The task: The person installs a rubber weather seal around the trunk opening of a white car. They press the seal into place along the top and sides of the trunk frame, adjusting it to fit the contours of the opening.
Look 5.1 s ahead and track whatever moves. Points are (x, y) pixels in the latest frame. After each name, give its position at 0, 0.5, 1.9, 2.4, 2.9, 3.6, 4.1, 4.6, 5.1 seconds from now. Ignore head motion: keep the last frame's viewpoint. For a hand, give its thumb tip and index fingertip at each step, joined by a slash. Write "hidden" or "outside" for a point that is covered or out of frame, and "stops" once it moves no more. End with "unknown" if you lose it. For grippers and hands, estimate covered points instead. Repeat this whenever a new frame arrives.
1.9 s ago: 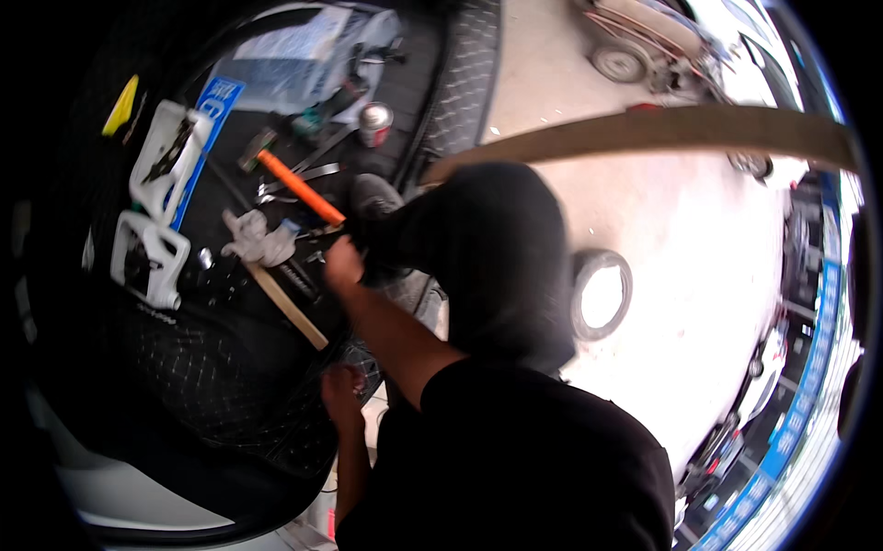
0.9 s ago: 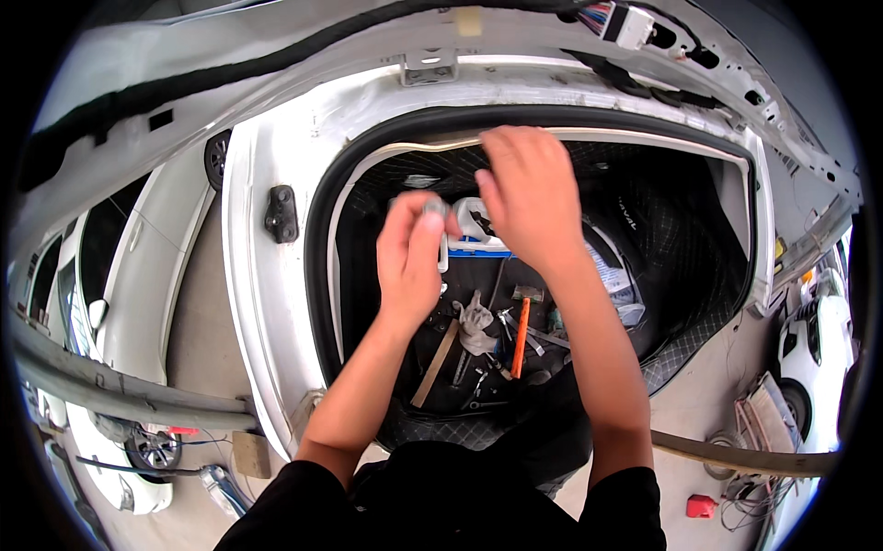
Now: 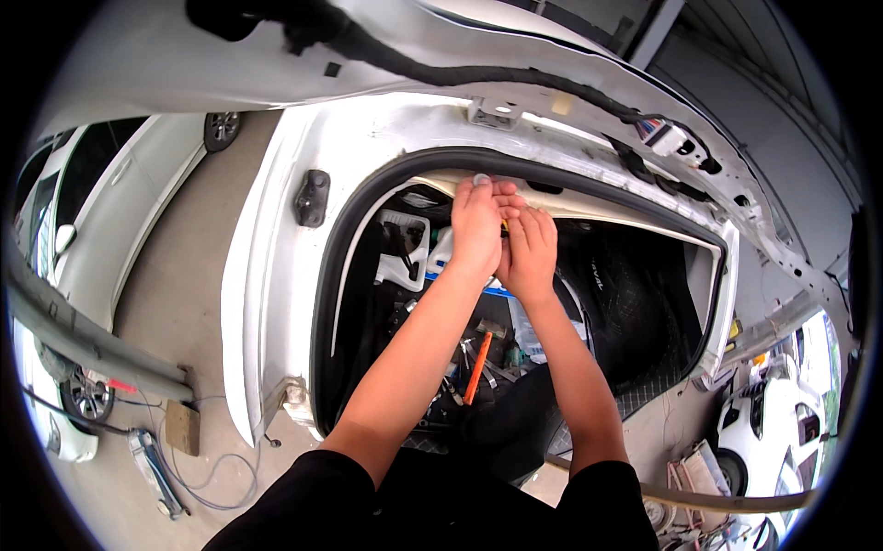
left hand: (488, 177)/(496, 179) (472, 128)/(487, 120) (476, 136)/(493, 121) (475, 128)/(494, 111) (464, 133)/(486, 112) (458, 140)/(480, 116) (459, 142)/(478, 121) stops
right hand: (510, 240)/(512, 211) (499, 245)/(510, 218) (488, 4)/(521, 34) (525, 11)/(546, 35) (509, 5)/(535, 35) (497, 2)/(525, 31) (500, 1)/(526, 30) stops

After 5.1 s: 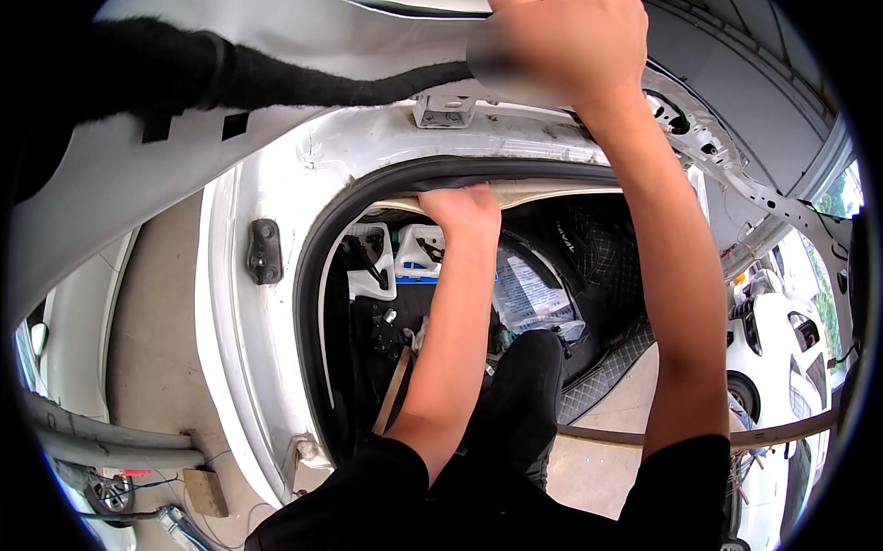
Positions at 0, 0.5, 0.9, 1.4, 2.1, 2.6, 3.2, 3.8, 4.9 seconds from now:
left hand: (410, 155)/(427, 127) (411, 155)/(430, 128) (413, 156)/(430, 130) (417, 152)/(433, 128) (427, 129)/(449, 110) (438, 123)/(459, 103) (429, 119)/(460, 97) (459, 130)/(472, 115) (455, 132)/(467, 117)
right hand: outside/(481, 12) outside/(483, 13) outside/(481, 10) outside/(481, 10) outside/(482, 15) outside/(487, 6) outside/(495, 1) outside outside

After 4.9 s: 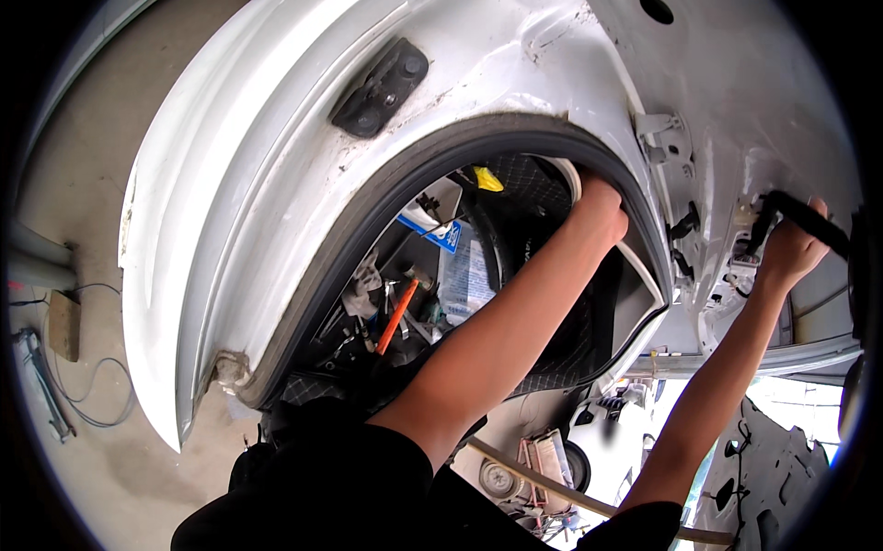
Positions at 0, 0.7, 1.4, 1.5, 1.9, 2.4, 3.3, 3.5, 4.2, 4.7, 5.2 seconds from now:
right hand: (812, 207)/(797, 207) (812, 199)/(797, 194) (814, 193)/(799, 185) (813, 192)/(799, 185) (817, 190)/(801, 181) (825, 198)/(803, 184) (824, 199)/(804, 185) (822, 203)/(805, 189) (823, 210)/(809, 193) (826, 213)/(813, 194) (832, 219)/(821, 197)

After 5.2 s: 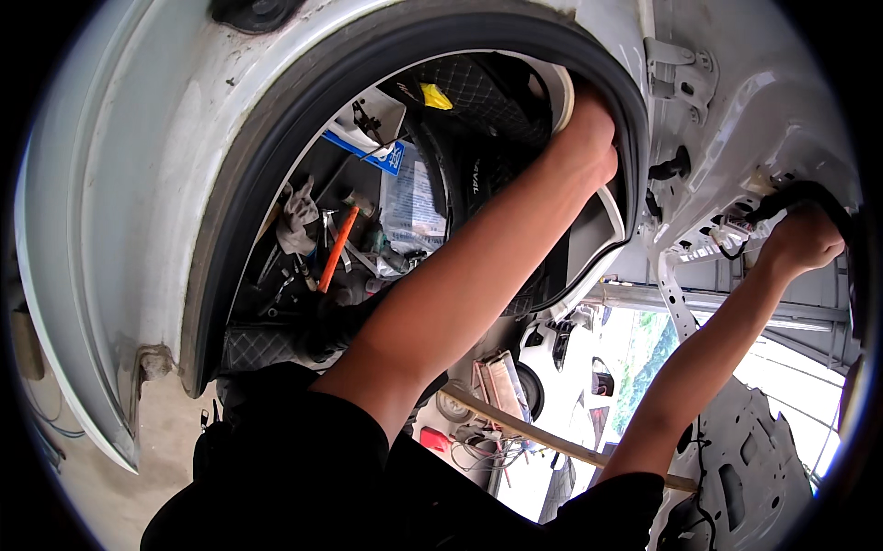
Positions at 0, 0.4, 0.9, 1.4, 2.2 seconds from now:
left hand: (601, 67)/(611, 65) (608, 79)/(611, 78) (599, 94)/(594, 78) (591, 104)/(584, 93) (597, 80)/(597, 74)
right hand: (830, 216)/(821, 189) (836, 225)/(829, 199) (823, 222)/(821, 207) (809, 216)/(807, 203) (815, 217)/(814, 203)

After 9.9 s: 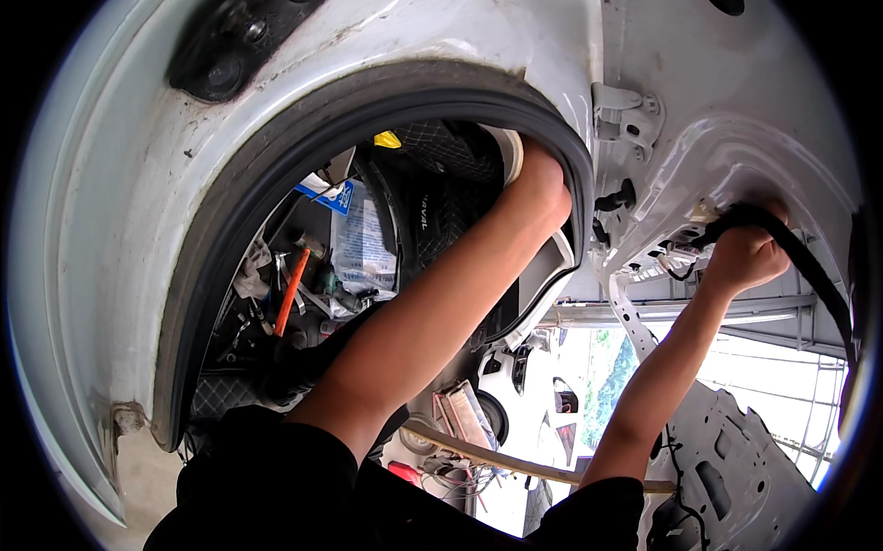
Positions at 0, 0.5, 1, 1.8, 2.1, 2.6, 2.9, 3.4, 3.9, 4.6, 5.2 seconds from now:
right hand: (773, 214)/(758, 188) (778, 214)/(763, 188) (782, 214)/(768, 189) (777, 187)/(757, 174) (773, 189)/(755, 176) (770, 193)/(754, 176) (769, 189)/(754, 173) (770, 196)/(757, 176) (781, 200)/(768, 178) (765, 195)/(757, 183) (765, 205)/(758, 178)

